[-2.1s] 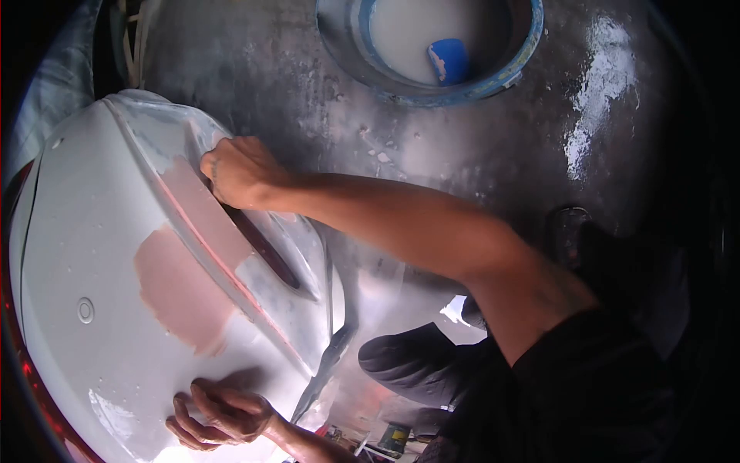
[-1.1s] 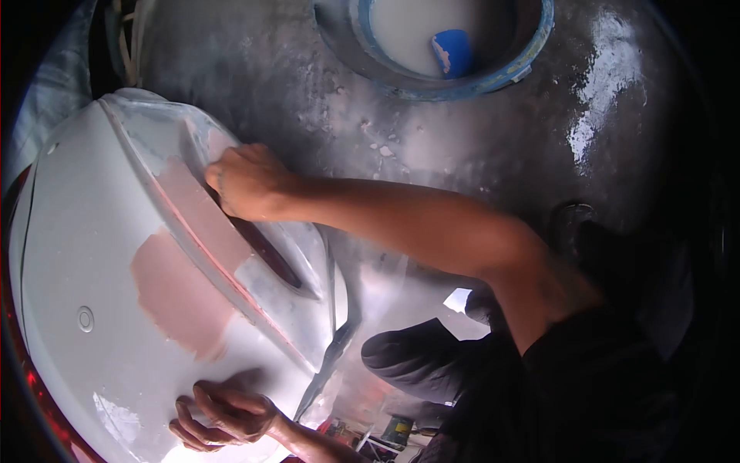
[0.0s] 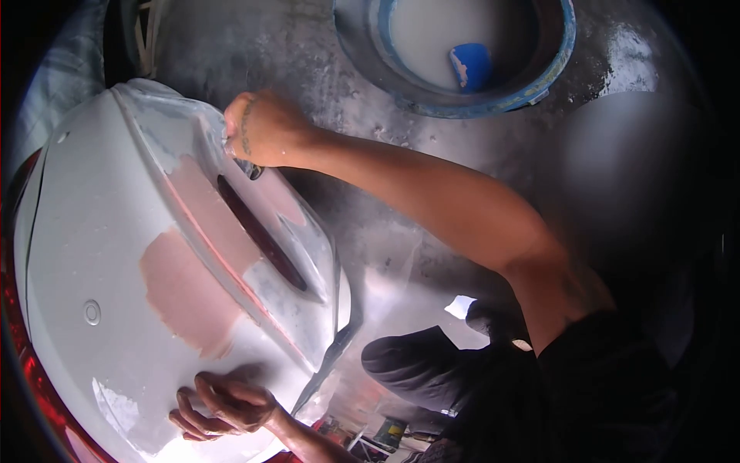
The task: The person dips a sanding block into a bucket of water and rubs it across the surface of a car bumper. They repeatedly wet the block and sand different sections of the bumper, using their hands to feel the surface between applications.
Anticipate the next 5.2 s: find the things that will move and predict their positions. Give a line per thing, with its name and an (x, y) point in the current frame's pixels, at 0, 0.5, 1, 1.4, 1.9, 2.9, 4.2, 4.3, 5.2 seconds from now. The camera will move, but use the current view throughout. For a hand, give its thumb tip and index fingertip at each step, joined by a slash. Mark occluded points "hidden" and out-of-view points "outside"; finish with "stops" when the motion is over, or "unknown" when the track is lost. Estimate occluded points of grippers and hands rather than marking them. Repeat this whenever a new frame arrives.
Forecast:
small sandpaper sanding block: (246, 168) hidden hidden hidden hidden hidden (246, 227) (251, 237) (264, 246)
left hand: (215, 385)/(196, 372) (216, 383)/(196, 371) (223, 380)/(196, 366) (219, 382)/(195, 368) (221, 381)/(196, 368) (170, 438)/(138, 426) (179, 424)/(130, 402) (176, 423)/(128, 401) (178, 417)/(131, 396)
right hand: (230, 140)/(236, 131) (233, 188)/(232, 185) (235, 187)/(232, 183) (246, 201)/(243, 204) (230, 181)/(226, 178) (287, 195)/(275, 193) (266, 251)/(253, 228) (266, 259)/(253, 248) (276, 253)/(263, 234)

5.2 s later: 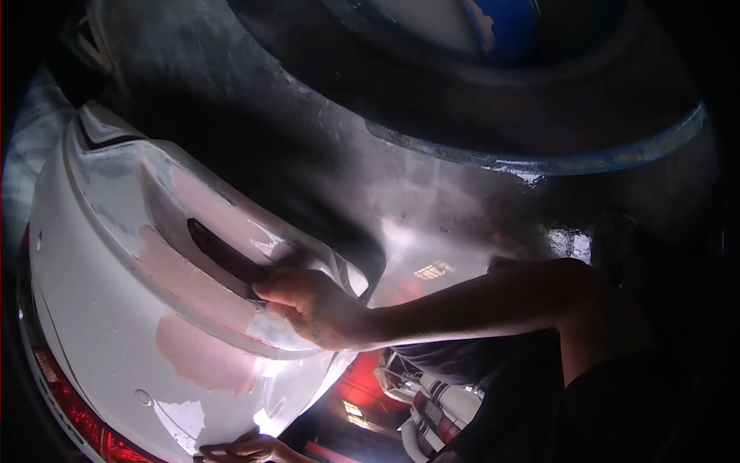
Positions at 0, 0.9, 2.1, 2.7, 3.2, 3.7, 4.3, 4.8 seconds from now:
small sandpaper sanding block: (257, 299) (214, 270) (213, 267) (186, 229) hidden hidden hidden hidden
left hand: (235, 447)/(198, 444) (222, 439)/(204, 445) (228, 449)/(195, 445) (231, 447)/(195, 444) (227, 447)/(192, 444) (228, 445)/(194, 442) (227, 447)/(193, 440) (236, 446)/(197, 442)
right hand: (271, 300)/(252, 286) (235, 275)/(228, 275) (223, 266)/(231, 265) (197, 226)/(189, 215) (216, 257)/(212, 249) (211, 248)/(206, 244) (203, 244)/(204, 242) (238, 268)/(241, 264)

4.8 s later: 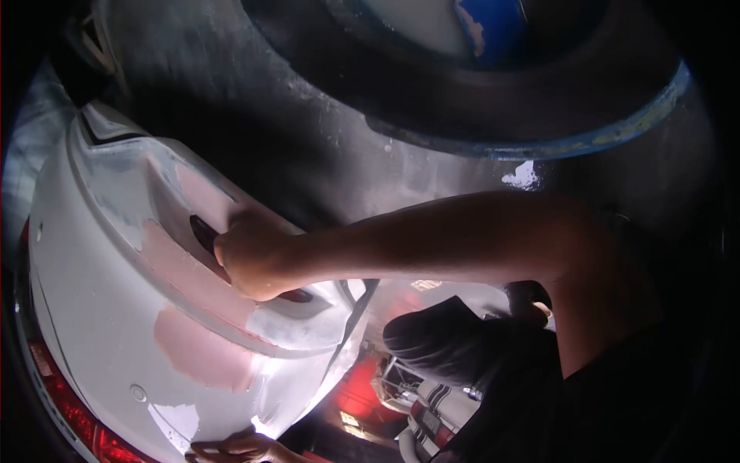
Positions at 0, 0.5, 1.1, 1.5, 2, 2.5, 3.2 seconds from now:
small sandpaper sanding block: hidden hidden (255, 288) (200, 257) (220, 262) (246, 269) hidden
left hand: (232, 446)/(193, 441) (225, 448)/(188, 440) (225, 446)/(189, 441) (225, 447)/(189, 442) (226, 447)/(189, 441) (224, 446)/(187, 442) (214, 456)/(187, 449)
right hand: (239, 263)/(242, 261) (210, 246)/(206, 237) (259, 274)/(251, 269) (244, 256)/(222, 244) (230, 262)/(205, 234) (257, 269)/(225, 251) outside

